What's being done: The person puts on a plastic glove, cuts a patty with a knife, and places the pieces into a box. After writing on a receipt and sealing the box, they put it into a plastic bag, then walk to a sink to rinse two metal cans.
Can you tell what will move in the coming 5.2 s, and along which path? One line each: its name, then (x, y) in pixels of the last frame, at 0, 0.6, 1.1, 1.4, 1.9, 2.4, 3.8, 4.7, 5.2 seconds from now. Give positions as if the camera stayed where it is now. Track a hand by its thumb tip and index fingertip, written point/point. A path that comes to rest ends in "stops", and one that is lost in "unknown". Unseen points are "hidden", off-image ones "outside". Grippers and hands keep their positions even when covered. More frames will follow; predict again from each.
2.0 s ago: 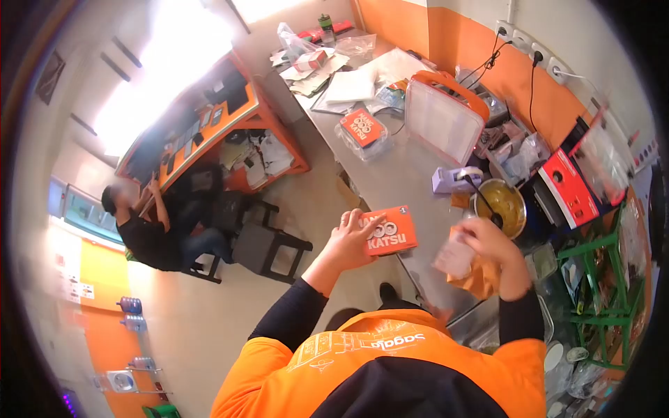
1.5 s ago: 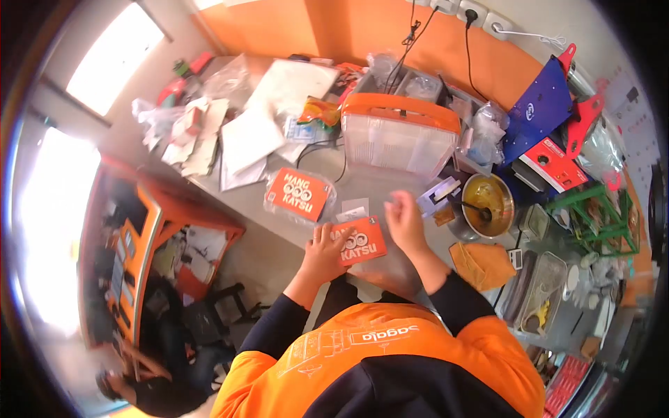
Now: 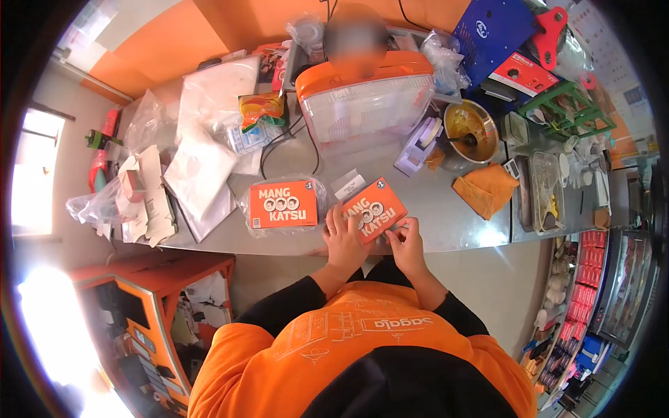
orange Mang Katsu box: (374, 210) (374, 211) (371, 214) (368, 219) (368, 216) (368, 214) (361, 218) (353, 219) (356, 227)
white paper receipt: (348, 185) (348, 185) (348, 185) (361, 180) (368, 216) (366, 212) (364, 215) (357, 213) (363, 223)
left hand: (372, 236)/(358, 217) (372, 234)/(357, 216) (370, 240)/(359, 219) (371, 239)/(350, 212) (369, 243)/(359, 213) (375, 242)/(377, 219) (376, 240)/(374, 218) (379, 241)/(373, 226) (368, 247)/(369, 230)
right hand: (389, 232)/(400, 226) (381, 231)/(397, 227) (375, 183)/(381, 171) (365, 198)/(366, 193) (366, 197)/(369, 191) (417, 157)/(418, 159) (356, 194)/(333, 196) (365, 216)/(351, 200) (386, 239)/(353, 206)

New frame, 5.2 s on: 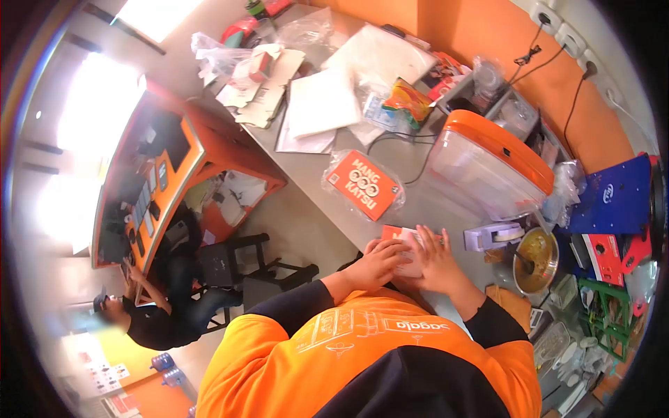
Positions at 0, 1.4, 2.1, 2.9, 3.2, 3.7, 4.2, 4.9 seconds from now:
orange Mang Katsu box: (402, 251) (411, 233) (411, 233) (411, 233) (411, 233) (426, 242) (348, 104) (354, 182)
clear plastic bag: (364, 186) (353, 187) (356, 181) (347, 172) (337, 165) (327, 167) (315, 162) (321, 161)
white paper receipt: (409, 252) (420, 237) (420, 237) (420, 237) (424, 242) (430, 248) (380, 128) (363, 186)
left hand: (394, 272)/(407, 260) (339, 157)/(340, 153) (323, 189)/(329, 182) (317, 116)/(315, 116) (309, 111)/(304, 112) (290, 128)/(284, 119) (301, 115)/(298, 112) (307, 155)/(308, 154)
right hand: (410, 278)/(413, 234) (343, 206)/(360, 171) (346, 189)/(365, 181) (423, 234)/(423, 239) (407, 219)/(399, 212) (422, 269)/(441, 224) (370, 176)/(381, 56) (340, 208)/(373, 166)

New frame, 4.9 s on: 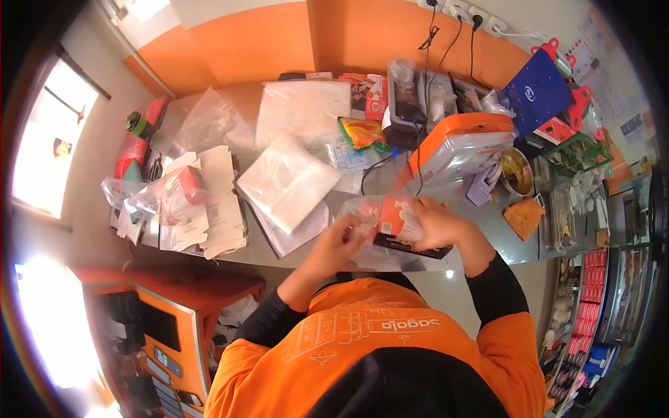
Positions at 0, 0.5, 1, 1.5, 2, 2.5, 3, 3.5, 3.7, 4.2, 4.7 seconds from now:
orange Mang Katsu box: (408, 225) (382, 218) (396, 219) (419, 222) (398, 236) (400, 233) (394, 224) (415, 228) (421, 216) (529, 175) (479, 207)
clear plastic bag: (371, 230) (392, 234) (411, 227) (424, 222) (401, 231) (394, 225) (388, 232) (415, 228) (415, 225) (532, 165) (486, 212)
white paper receipt: (412, 223) (385, 219) (395, 219) (414, 220) hidden hidden hidden hidden hidden (526, 173) hidden
left hand: (363, 234)/(360, 233) (373, 234)/(371, 232) (370, 235)/(368, 229) (388, 223)/(375, 217) (387, 239)/(382, 210) (387, 231)/(385, 213) (414, 243)/(400, 209) (409, 235)/(401, 217) (405, 217)/(401, 203) (556, 107)/(539, 110) (512, 165)/(521, 157)
right hand: (416, 251)/(408, 202) (396, 235)/(406, 198) (458, 240)/(460, 237) (463, 194)/(454, 181) (403, 224)/(396, 195) (391, 265)/(378, 221) (390, 235)/(383, 227) (371, 256)/(371, 237) (429, 250)/(428, 229) (505, 193)/(551, 213) (455, 228)/(432, 233)

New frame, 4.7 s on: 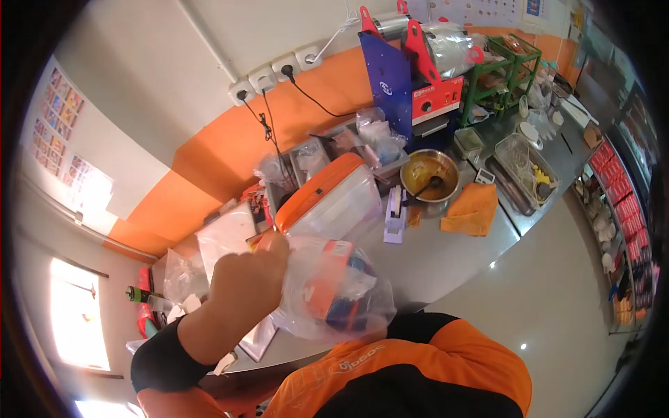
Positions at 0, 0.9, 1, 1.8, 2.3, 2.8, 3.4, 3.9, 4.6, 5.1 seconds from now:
orange Mang Katsu box: (334, 284) (359, 297) (360, 293) (350, 302) (343, 307) (353, 305) (347, 298) (343, 297) stops
clear plastic bag: (332, 291) (352, 300) (355, 297) (355, 307) (349, 312) stops
thin plastic cable tie: hidden (384, 168) (382, 170) (347, 262) (333, 290) (334, 292) (354, 298) (349, 296) stops
left hand: (269, 270)/(270, 258) (345, 306)/(338, 307) (348, 305)/(342, 306) (349, 317)/(345, 305) (355, 318)/(348, 303) (342, 308)/(339, 301) (349, 309)/(345, 303) (354, 311)/(348, 307) stops
right hand: (337, 306)/(325, 315) (393, 162)/(390, 159) (394, 163)/(392, 161) (352, 254)/(350, 255) (336, 289)/(336, 287) (339, 286)/(338, 284) (360, 299)/(360, 296) (354, 296)/(356, 290) (354, 296)/(354, 292) (351, 292)/(346, 289)

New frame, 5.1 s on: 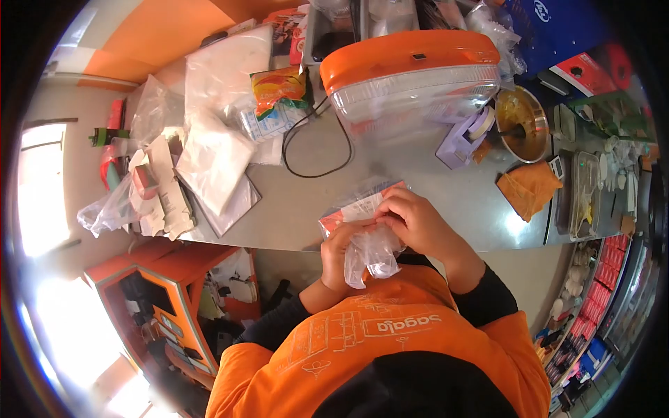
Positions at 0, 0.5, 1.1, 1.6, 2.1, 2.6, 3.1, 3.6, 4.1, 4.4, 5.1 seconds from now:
white paper receipt: (362, 207) (363, 208) (367, 210) (366, 221) hidden hidden hidden hidden hidden hidden hidden
thin plastic cable tie: (374, 220) (376, 220) (383, 239) (405, 238) hidden hidden hidden hidden hidden hidden hidden
left hand: (376, 248)/(371, 228) (374, 242)/(369, 225) (362, 229)/(362, 222) (358, 230)/(350, 216) (437, 203)/(439, 171) (512, 334)/(512, 330) (528, 330)/(528, 324) unknown
right hand: (385, 218)/(381, 211) (387, 222)/(385, 217) (402, 243)/(395, 241) (423, 234)/(421, 236) (453, 293)/(453, 292) (462, 382)/(458, 378) (442, 399)/(438, 398) unknown

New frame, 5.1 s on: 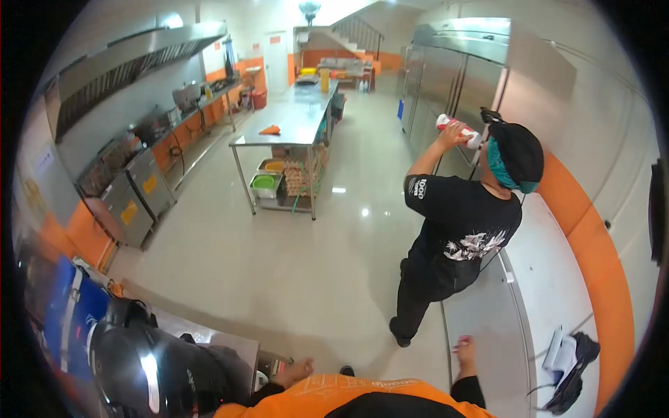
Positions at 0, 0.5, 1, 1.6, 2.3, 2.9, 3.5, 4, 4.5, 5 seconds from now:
left hand: (312, 358)/(313, 352) (293, 270)/(292, 270) (282, 224)/(281, 226) (344, 150)/(342, 154) (346, 125)/(345, 129) (353, 103)/(353, 105) (361, 84)/(361, 85) (345, 82)/(346, 85) (352, 74)/(353, 75) (325, 84)/(325, 85)
right hand: (461, 341)/(461, 339) (410, 271)/(411, 272) (368, 183)/(369, 185) (382, 166)/(383, 169) (367, 118)/(367, 121) (367, 98)/(367, 100) (369, 95)/(370, 98) (370, 89)/(371, 92) (372, 80)/(374, 82) (358, 76)/(359, 79)

